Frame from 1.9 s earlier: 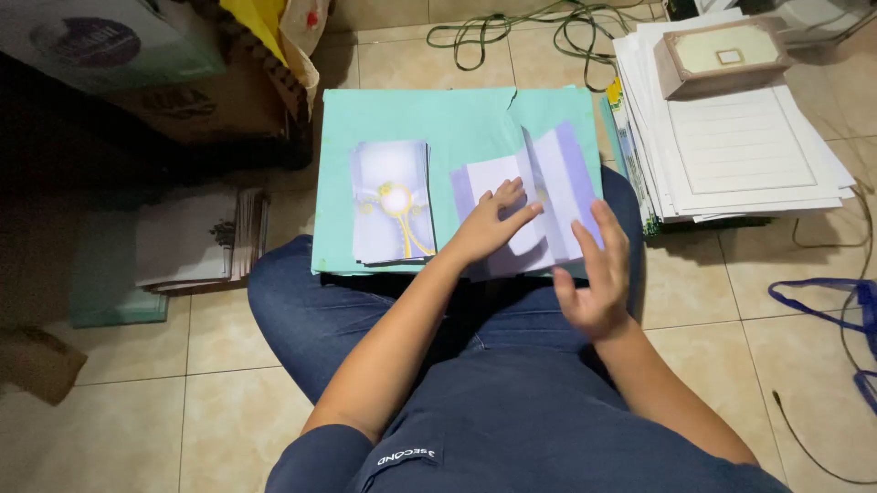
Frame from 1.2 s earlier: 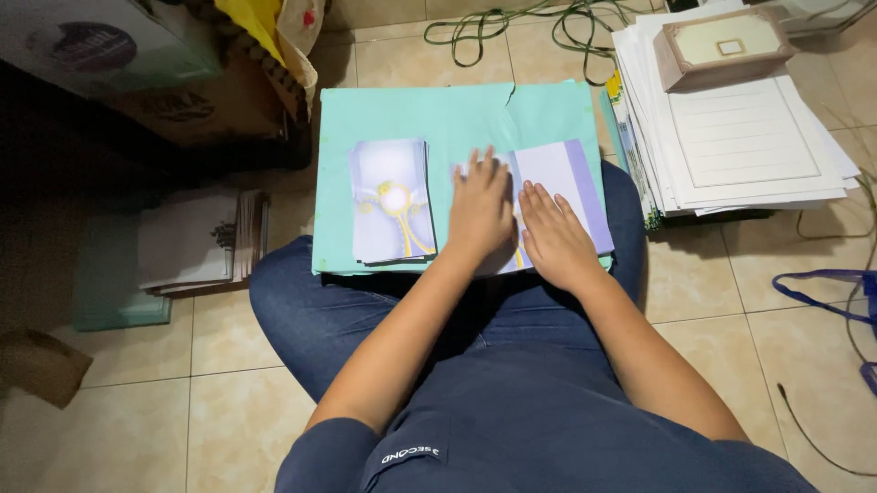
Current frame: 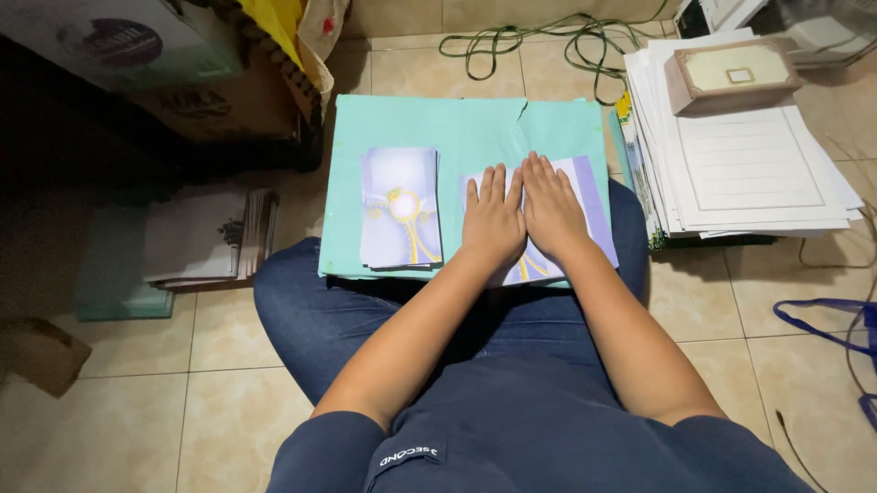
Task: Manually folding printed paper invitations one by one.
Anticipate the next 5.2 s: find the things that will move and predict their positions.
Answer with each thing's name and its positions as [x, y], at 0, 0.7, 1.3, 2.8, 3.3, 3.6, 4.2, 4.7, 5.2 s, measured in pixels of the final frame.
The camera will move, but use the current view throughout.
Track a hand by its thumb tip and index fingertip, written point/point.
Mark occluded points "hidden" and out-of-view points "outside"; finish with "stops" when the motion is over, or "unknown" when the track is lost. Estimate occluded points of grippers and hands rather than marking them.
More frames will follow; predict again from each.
left hand: [517, 208]/[515, 171] [515, 200]/[509, 167] [518, 201]/[510, 165] [522, 208]/[512, 170] [518, 209]/[509, 171] [516, 208]/[509, 172] [523, 206]/[521, 171] [528, 234]/[520, 195] [528, 239]/[522, 199]
right hand: [530, 194]/[525, 162] [529, 192]/[517, 161] [541, 217]/[527, 181] [539, 207]/[535, 171] [546, 242]/[527, 208] [538, 199]/[518, 167] [535, 216]/[528, 180] [540, 235]/[534, 201] [544, 241]/[536, 205]

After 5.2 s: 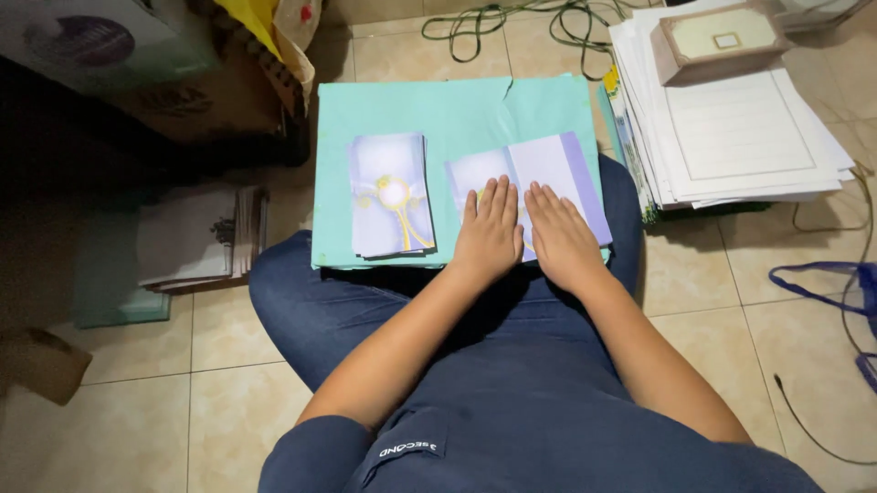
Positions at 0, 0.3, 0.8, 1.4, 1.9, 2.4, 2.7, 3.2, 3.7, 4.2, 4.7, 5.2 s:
lavender and gold paper invitation: [486, 205] [488, 212] [399, 193] stops
lavender and gold paper invitation: [548, 173] [548, 173] [548, 173] [536, 203] [558, 189] [537, 188] [519, 200] [495, 211] [494, 212] [493, 213] [506, 208] [521, 207]
left hand: [519, 227]/[512, 187] [520, 289]/[533, 224] [434, 229]/[450, 207] [540, 223]/[527, 185] [552, 220]/[528, 183] [539, 197]/[525, 175] [518, 189]/[516, 174] [522, 192]/[516, 162] [511, 195]/[507, 157] [508, 190]/[502, 154] [513, 190]/[515, 151] [513, 185]/[507, 151]
right hand: [536, 228]/[526, 192] [553, 221]/[538, 206] [535, 220]/[539, 208] [564, 212]/[571, 194] [587, 215]/[597, 184] [546, 255]/[557, 207] [546, 211]/[535, 178] [533, 229]/[523, 192] [531, 200]/[518, 165] [528, 196]/[517, 162] [540, 241]/[524, 207] [542, 226]/[530, 191]

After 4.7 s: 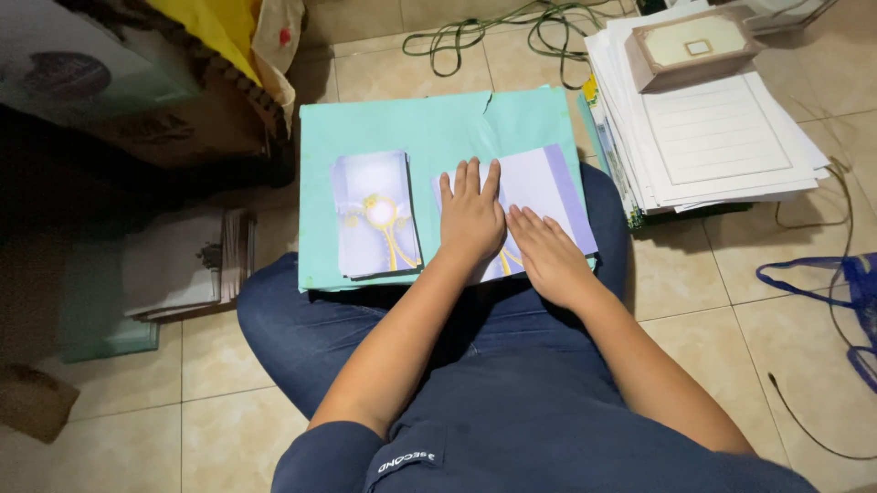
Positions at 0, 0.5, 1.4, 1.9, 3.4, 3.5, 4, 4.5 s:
right hand: [524, 249]/[506, 217] [525, 234]/[510, 201] [520, 224]/[507, 192] [528, 243]/[514, 210] [519, 220]/[506, 189] [513, 200]/[499, 167] [530, 246]/[507, 215] [521, 230]/[505, 199]

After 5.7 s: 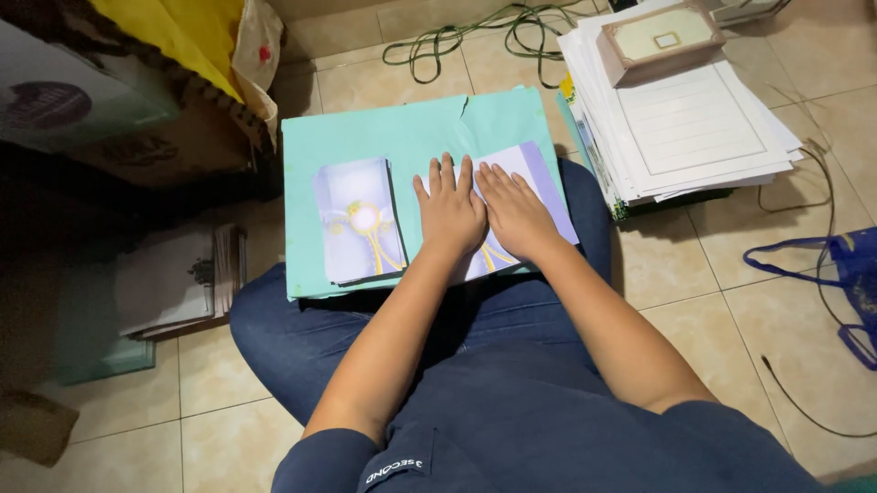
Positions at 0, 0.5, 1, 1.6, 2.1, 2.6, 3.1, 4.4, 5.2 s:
lavender and gold paper invitation: [459, 225] [457, 224] [460, 226] [460, 226] [460, 226] [459, 227] [456, 229] [363, 221] [363, 221]
lavender and gold paper invitation: [536, 182] [536, 182] [536, 182] [536, 182] [536, 182] [536, 182] [536, 182] [485, 215] [483, 213]
left hand: [473, 195]/[467, 160] [473, 195]/[456, 161] [473, 195]/[456, 162] [472, 195]/[457, 163] [469, 194]/[454, 164] [470, 196]/[453, 166] [490, 233]/[490, 193] [501, 329]/[481, 336] [508, 215]/[489, 191]
right hand: [492, 204]/[477, 175] [491, 202]/[476, 171] [506, 230]/[489, 200] [513, 252]/[495, 217] [498, 222]/[483, 192] [481, 186]/[466, 159] [497, 222]/[482, 197] [522, 229]/[566, 184] [530, 221]/[527, 189]

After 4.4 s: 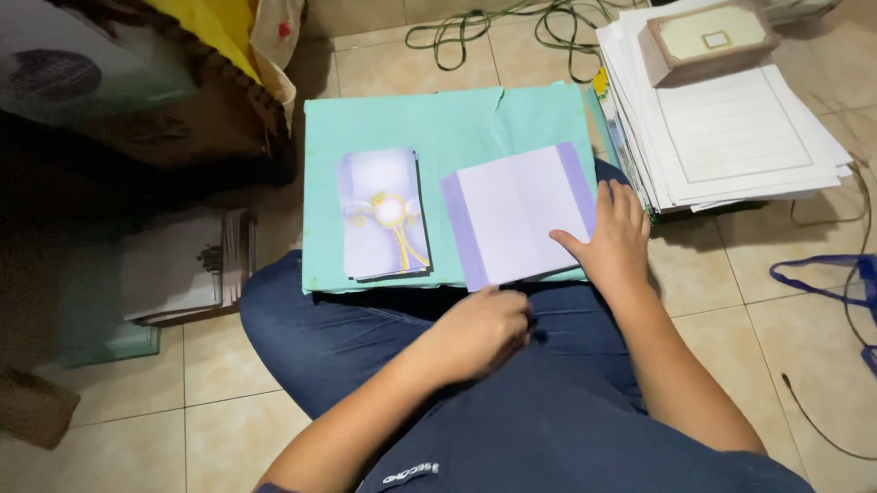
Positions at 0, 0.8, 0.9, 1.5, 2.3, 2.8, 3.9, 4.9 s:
lavender and gold paper invitation: [522, 216] [529, 217] [523, 219] [518, 220] [493, 226] stops
left hand: [532, 338]/[509, 343] [542, 216]/[521, 189] [537, 205]/[519, 186] [536, 205]/[518, 186] [502, 203]/[501, 166] stops
right hand: [553, 231]/[602, 187] [570, 225]/[569, 192] [564, 245]/[551, 203] [588, 283]/[555, 229] [529, 231]/[517, 193] [520, 225]/[512, 187] [507, 194]/[505, 158] [530, 248]/[522, 211]

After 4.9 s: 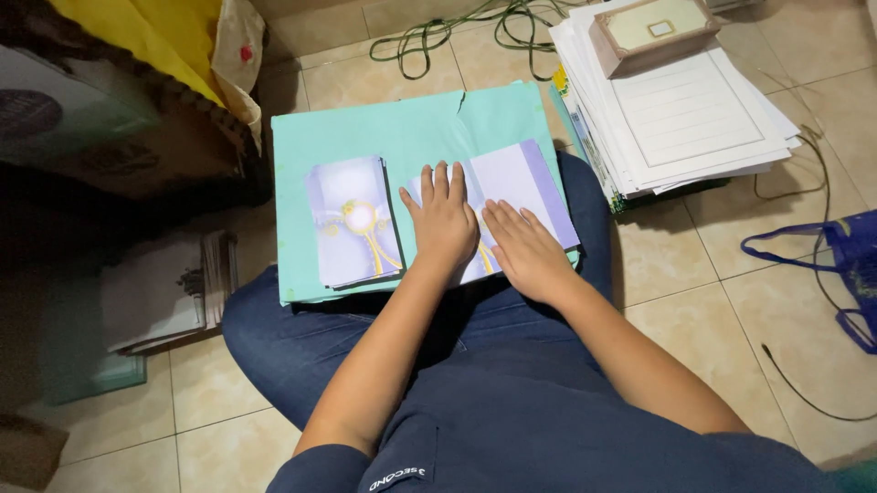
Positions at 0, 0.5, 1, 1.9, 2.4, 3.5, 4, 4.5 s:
right hand: [494, 247]/[483, 212] [498, 243]/[482, 207] [484, 198]/[468, 167] [508, 251]/[490, 215] [489, 206]/[477, 171] [486, 205]/[473, 172] [503, 251]/[489, 215] [489, 217]/[477, 180]

